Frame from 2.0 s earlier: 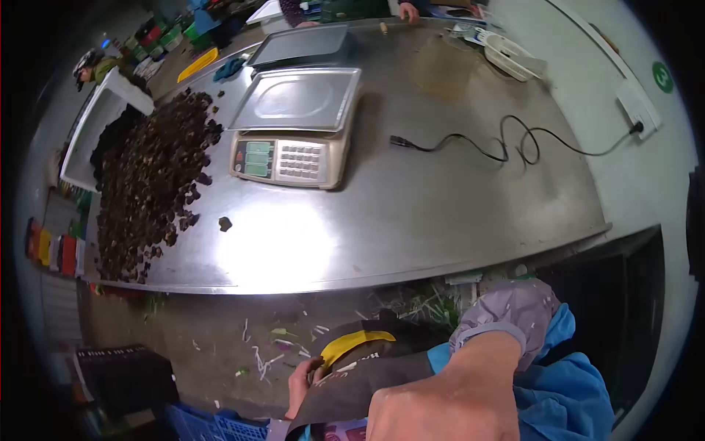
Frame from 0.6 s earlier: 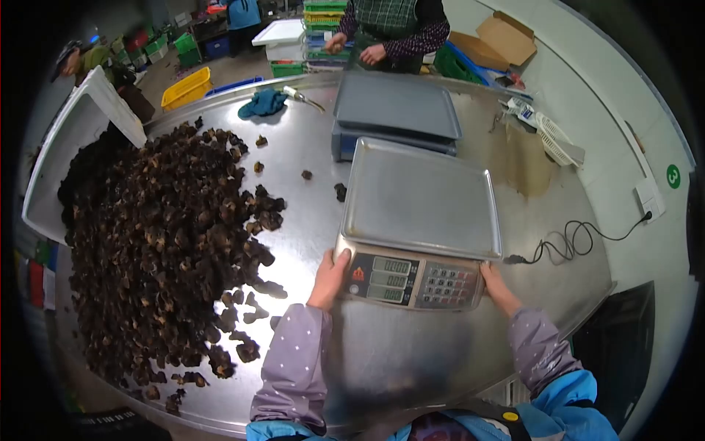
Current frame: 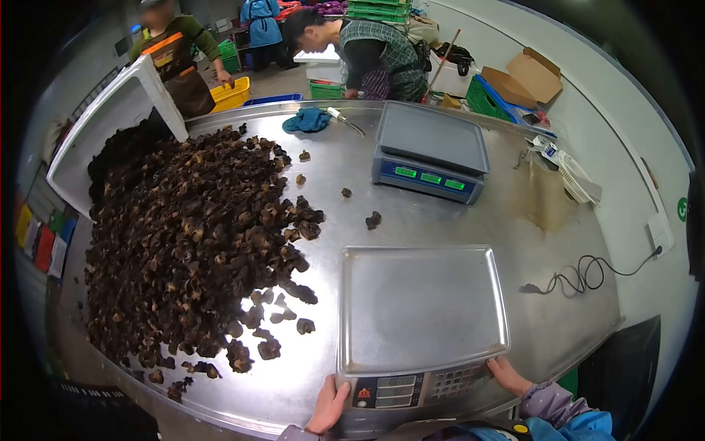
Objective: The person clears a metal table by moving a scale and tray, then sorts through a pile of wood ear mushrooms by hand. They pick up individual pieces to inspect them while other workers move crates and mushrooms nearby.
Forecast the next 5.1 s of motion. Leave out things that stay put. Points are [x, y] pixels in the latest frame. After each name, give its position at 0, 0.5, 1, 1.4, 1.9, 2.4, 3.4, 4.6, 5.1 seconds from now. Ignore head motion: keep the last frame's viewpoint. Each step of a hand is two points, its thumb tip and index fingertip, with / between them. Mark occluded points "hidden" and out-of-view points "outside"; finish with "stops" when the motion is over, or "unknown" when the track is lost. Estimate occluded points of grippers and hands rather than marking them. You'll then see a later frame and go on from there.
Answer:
left hand: [347, 383]/[339, 379] [300, 300]/[302, 289] [359, 241]/[366, 229] [288, 282]/[289, 280] [228, 401]/[221, 392] [213, 397]/[209, 398] [193, 375]/[185, 356] [184, 266]/[177, 257] [190, 261]/[183, 252]
right hand: [488, 359]/[484, 359] [487, 364]/[484, 362] [483, 360]/[481, 357] [479, 356]/[476, 349] [477, 368]/[483, 354] [434, 416]/[437, 412] [338, 420]/[346, 422] stops

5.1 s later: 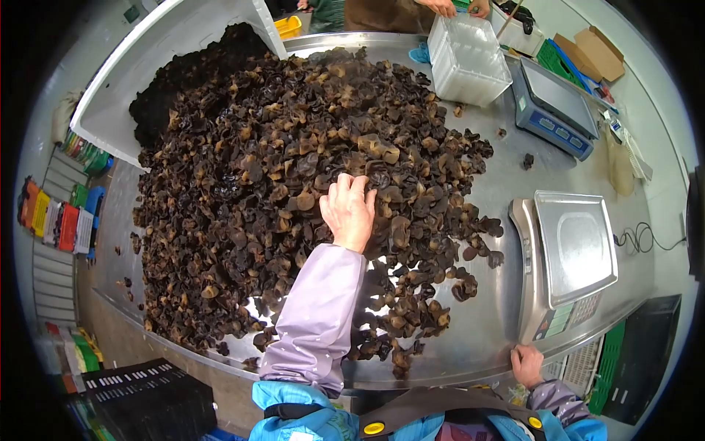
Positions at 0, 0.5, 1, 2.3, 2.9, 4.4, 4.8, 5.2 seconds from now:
small handful of wood ear mushrooms: hidden hidden [375, 252] [359, 207] [366, 345] [357, 376] [361, 378] [350, 371]
left hand: [372, 193]/[364, 182] [366, 197]/[360, 194] [379, 277]/[379, 282] [373, 204]/[366, 195] [360, 356]/[355, 338] [350, 367]/[355, 365] [354, 366]/[356, 367] [347, 364]/[348, 361]
right hand: [514, 351]/[519, 355] [514, 353]/[518, 355] [513, 353]/[517, 356] [513, 353]/[518, 356] [513, 351]/[516, 354] [470, 232]/[472, 214] [482, 239]/[479, 229] [411, 232]/[413, 196]

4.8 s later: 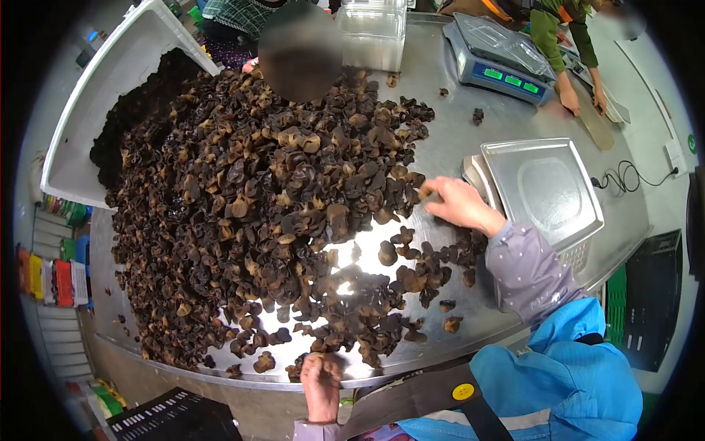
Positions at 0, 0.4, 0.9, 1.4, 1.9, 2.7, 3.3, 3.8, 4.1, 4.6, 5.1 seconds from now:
small handful of wood ear mushrooms: [328, 370] [323, 365] [324, 360] [319, 358] [322, 356] [335, 346] [350, 349] [312, 368] [323, 365] stops
left hand: [318, 359]/[321, 361] [318, 358]/[320, 355] [321, 350]/[317, 351] [321, 349]/[318, 347] [322, 348]/[319, 347] [333, 339]/[334, 336] [332, 338]/[345, 321] [311, 361]/[307, 354] [321, 358]/[317, 354] [324, 358]/[319, 354] [326, 355]/[322, 351]
right hand: [427, 207]/[423, 197] [352, 215]/[347, 177] [423, 259]/[407, 247] [439, 229]/[423, 207] [375, 174]/[374, 163] [366, 203]/[362, 188] [360, 354]/[340, 341] [387, 149]/[398, 122] [379, 235]/[369, 217] [374, 150]/[374, 128] [477, 126]/[480, 106]

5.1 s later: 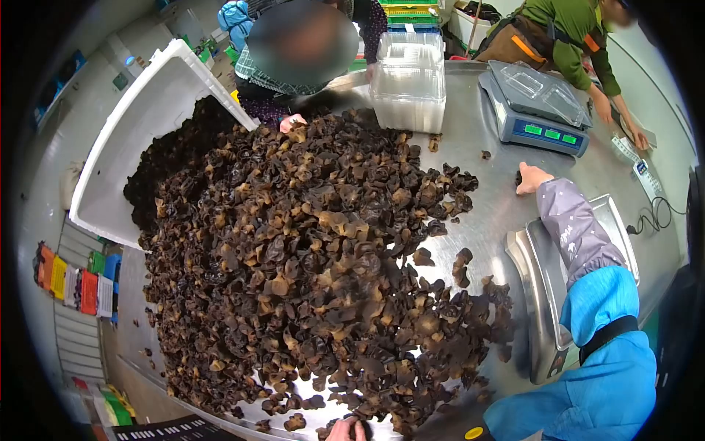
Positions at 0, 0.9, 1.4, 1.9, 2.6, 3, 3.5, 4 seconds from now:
single dark wood ear mushroom: [519, 179] [478, 254] hidden hidden hidden hidden hidden hidden
right hand: [520, 191]/[521, 167] [486, 271]/[474, 264] [387, 280]/[376, 246] [457, 356]/[429, 352] [436, 268]/[428, 252] [426, 262]/[416, 250] stops

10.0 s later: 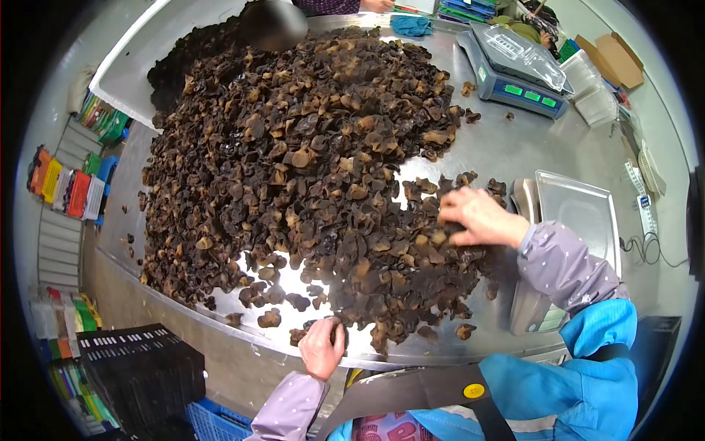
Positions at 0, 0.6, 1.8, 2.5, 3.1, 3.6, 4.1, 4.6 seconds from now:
small handful of wood ear mushrooms: [335, 334] [336, 329] [283, 284] [304, 293] [294, 321] [283, 341] [282, 330] [281, 331]
left hand: [340, 326]/[338, 325] [339, 327]/[336, 324] [291, 287]/[296, 276] [310, 298]/[318, 295] [298, 305]/[307, 302] [285, 317]/[292, 328] [281, 308]/[286, 319] [280, 307]/[283, 320]
right hand: [451, 239]/[438, 218] [401, 265]/[384, 250] [300, 272]/[319, 260] [314, 304]/[319, 288] [350, 292]/[354, 279] [314, 269]/[297, 239] [384, 309]/[369, 292] [339, 241]/[334, 203]

